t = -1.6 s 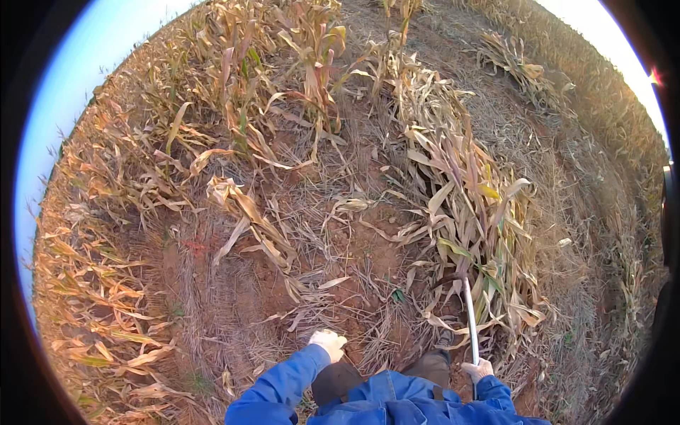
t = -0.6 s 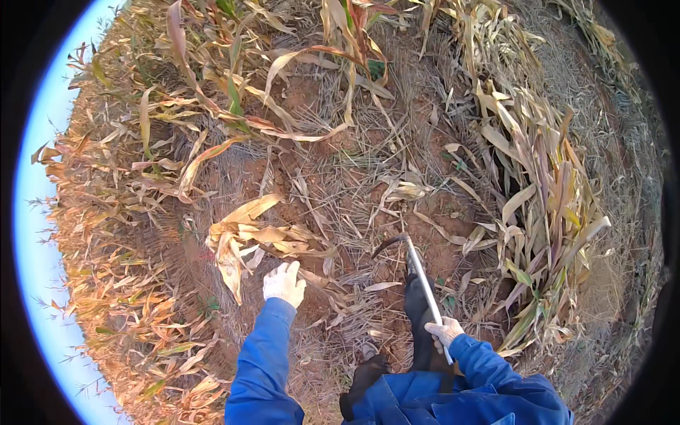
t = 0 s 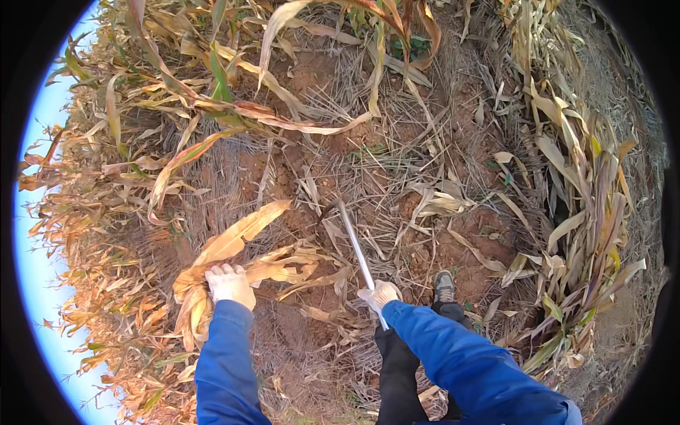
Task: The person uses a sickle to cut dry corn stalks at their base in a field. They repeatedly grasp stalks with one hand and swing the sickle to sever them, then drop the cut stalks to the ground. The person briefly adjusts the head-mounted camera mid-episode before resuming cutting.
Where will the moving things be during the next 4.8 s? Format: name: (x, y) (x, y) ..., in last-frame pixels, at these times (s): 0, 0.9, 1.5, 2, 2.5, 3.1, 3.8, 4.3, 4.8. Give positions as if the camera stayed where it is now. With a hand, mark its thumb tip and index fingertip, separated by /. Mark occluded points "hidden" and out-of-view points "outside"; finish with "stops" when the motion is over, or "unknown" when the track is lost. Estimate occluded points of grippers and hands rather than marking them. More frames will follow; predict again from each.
sickle with metal handle: (359, 255) (417, 277) (563, 413) outside (570, 357) (578, 197) (440, 102) (434, 125) (455, 83)
short dry corn stalk: (242, 271) (251, 350) (582, 342) hidden (565, 286) (565, 286) hidden hidden hidden
corn stalks with purple and green leaves: (212, 85) (212, 85) (212, 85) (212, 85) (212, 85) (212, 85) (312, 0) (261, 34) outside
left hand: (248, 282)/(233, 268) (245, 378)/(228, 370) outside unknown
right hand: (358, 288)/(368, 286) (417, 330)/(424, 332) outside outside (530, 396)/(530, 397) (561, 263)/(560, 279) (415, 110)/(413, 123) (409, 146)/(408, 159) (431, 92)/(433, 103)

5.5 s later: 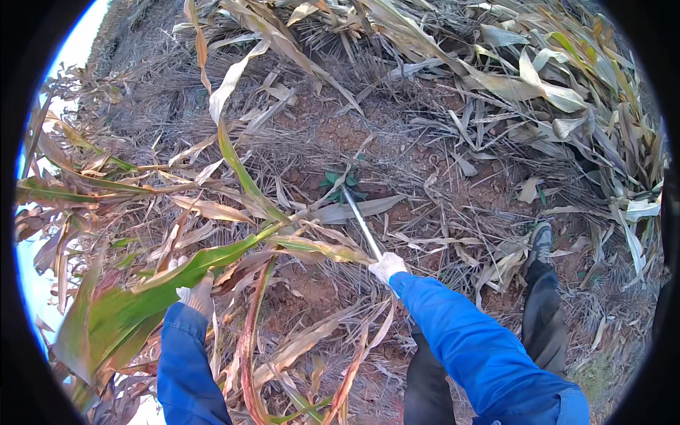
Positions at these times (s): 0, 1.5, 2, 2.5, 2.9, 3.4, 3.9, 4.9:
sickle with metal handle: (362, 225) (622, 344) (662, 221) (591, 119) (439, 51) (400, 71) (459, 134) outside
corn stalks with purple and green leaves: (197, 282) (594, 95) (594, 95) (594, 95) hidden hidden hidden hidden
tall corn stalk with green leaf: hidden hidden hidden hidden hidden outside (120, 84) hidden
right hand: (367, 265)/(378, 265) (602, 376)/(601, 380) (654, 294)/(652, 299) (590, 194)/(591, 211) (416, 62)/(417, 69) (369, 87)/(371, 95) (421, 190)/(430, 203) (560, 22)/(576, 37)

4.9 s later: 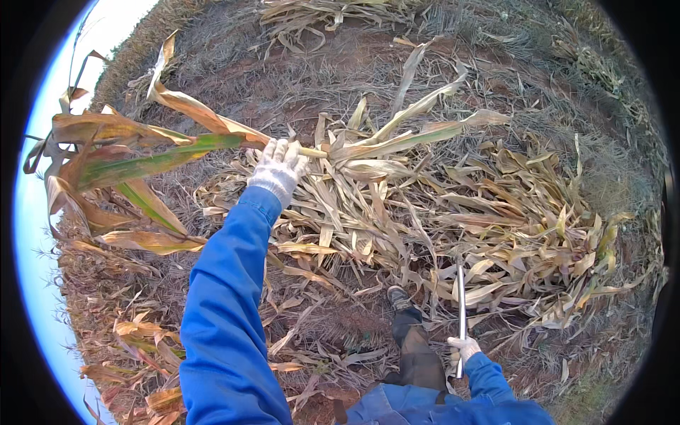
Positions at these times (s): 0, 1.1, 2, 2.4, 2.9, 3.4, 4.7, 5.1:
sickle with metal handle: (462, 306) (329, 280) (382, 261) (424, 253) (450, 231) (364, 301) (351, 350) (294, 332)
tall corn stalk with green leaf: (297, 152) (306, 215) hidden hidden hidden hidden hidden hidden
tall corn stalk with husk: (197, 242) (244, 273) (224, 240) (228, 194) (267, 180) (265, 206) hidden hidden
corn stalks with green and orange leaves: (171, 358) (171, 358) (171, 358) (171, 358) (171, 358) (171, 358) (236, 409) (203, 374)
left hand: (291, 173)/(301, 156) (242, 275)/(242, 250) (232, 253)/(240, 239) (239, 208)/(248, 196) (294, 197)/(284, 176) (280, 360)/(277, 350) (247, 413)/(247, 413) (210, 366)/(207, 359)
right hand: (450, 340)/(455, 343) (321, 293)/(323, 299) (394, 330)/(402, 327) (426, 319)/(435, 320) (445, 298)/(450, 299) (389, 348)/(396, 344) (371, 376)/(379, 371) (313, 356)/(323, 349)

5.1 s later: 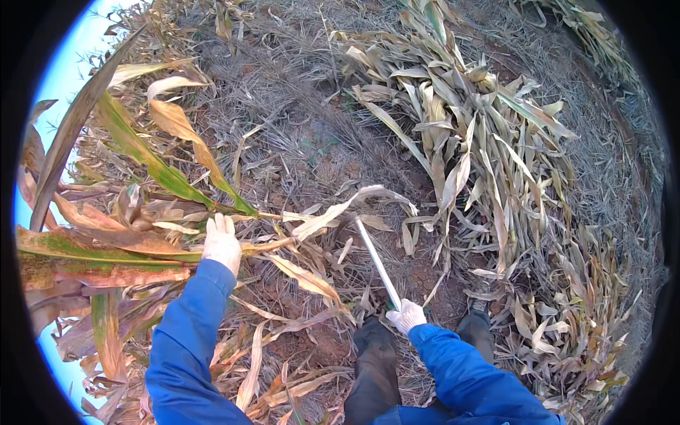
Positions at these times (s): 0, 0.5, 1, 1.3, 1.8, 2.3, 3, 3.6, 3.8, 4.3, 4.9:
sickle with metal handle: (378, 266) (326, 240) (329, 248) (389, 294) (582, 345) (610, 293) outside outside outside outside (357, 397)
corn stalks with green and orange leaves: (207, 253) (211, 238) (218, 257) (224, 298) (390, 132) (458, 119) (458, 119) hidden hidden hidden hidden
left hand: (228, 246)/(227, 231) (211, 250)/(214, 234) (228, 268)/(229, 258) (209, 319)/(207, 303) (442, 153)/(450, 143) (412, 414)/(411, 398) outside outside outside outside outside
right hand: (386, 313)/(399, 309) (324, 269)/(331, 274) (326, 276)/(335, 279) (385, 340)/(396, 343) (536, 392)/(535, 395) (583, 369)/(580, 364) outside outside outside outside (361, 412)/(371, 410)

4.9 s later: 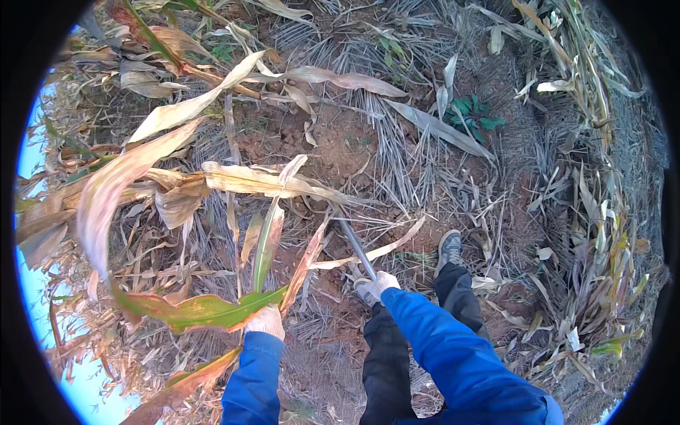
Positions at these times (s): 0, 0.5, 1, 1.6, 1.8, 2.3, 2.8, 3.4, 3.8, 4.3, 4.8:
sickle with metal handle: (358, 251) (384, 269) (429, 216) (331, 193) (325, 200) (566, 317) (608, 329) (621, 314) (633, 258) (663, 221) (539, 124)
corn stalks with pink and green leaves: (260, 303) (247, 313) (199, 227) (190, 212) (201, 217) (280, 225) hidden outside (578, 1) stops
left hand: (274, 316)/(271, 311) (267, 326)/(263, 315) (212, 257)/(211, 239) (170, 223)/(172, 211) (178, 236)/(175, 223) (172, 319)/(181, 279) unknown
right hand: (361, 282)/(374, 283) (386, 314)/(394, 316) (421, 277)/(429, 275) (327, 223)/(338, 225) (313, 232)/(322, 236) (532, 343)/(528, 347) (583, 347)/(576, 352) (603, 323)/(597, 330) (606, 300)/(604, 307) (633, 287)/(632, 296) (504, 228)/(511, 248)

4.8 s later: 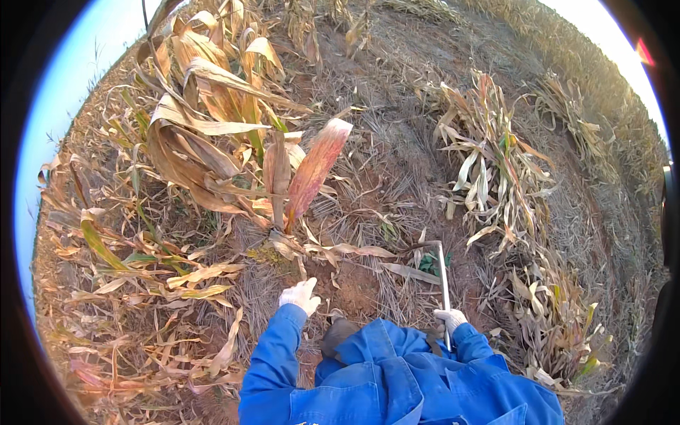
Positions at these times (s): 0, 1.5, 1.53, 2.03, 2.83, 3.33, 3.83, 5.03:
sickle with metal handle: (444, 283) (376, 305) (379, 297) (376, 219) (313, 228) (412, 239) (530, 286) (325, 172)
tall corn stalks with broad leaves: (250, 170) (233, 270) (234, 269) (251, 174) (235, 185) (300, 216) (468, 122) hidden
left hand: (319, 300)/(313, 281) (234, 280)/(229, 276) (233, 278)/(228, 274) (259, 181)/(257, 180) (239, 180)/(251, 174) (240, 195)/(252, 181) (471, 129)/(482, 134) (268, 138)/(273, 130)
right hand: (435, 313)/(439, 318) (366, 323)/(375, 331) (369, 317)/(377, 324) (368, 240)/(373, 247) (307, 244)/(309, 249) (395, 259)/(398, 266) (502, 292)/(501, 298) (316, 180)/(317, 185)

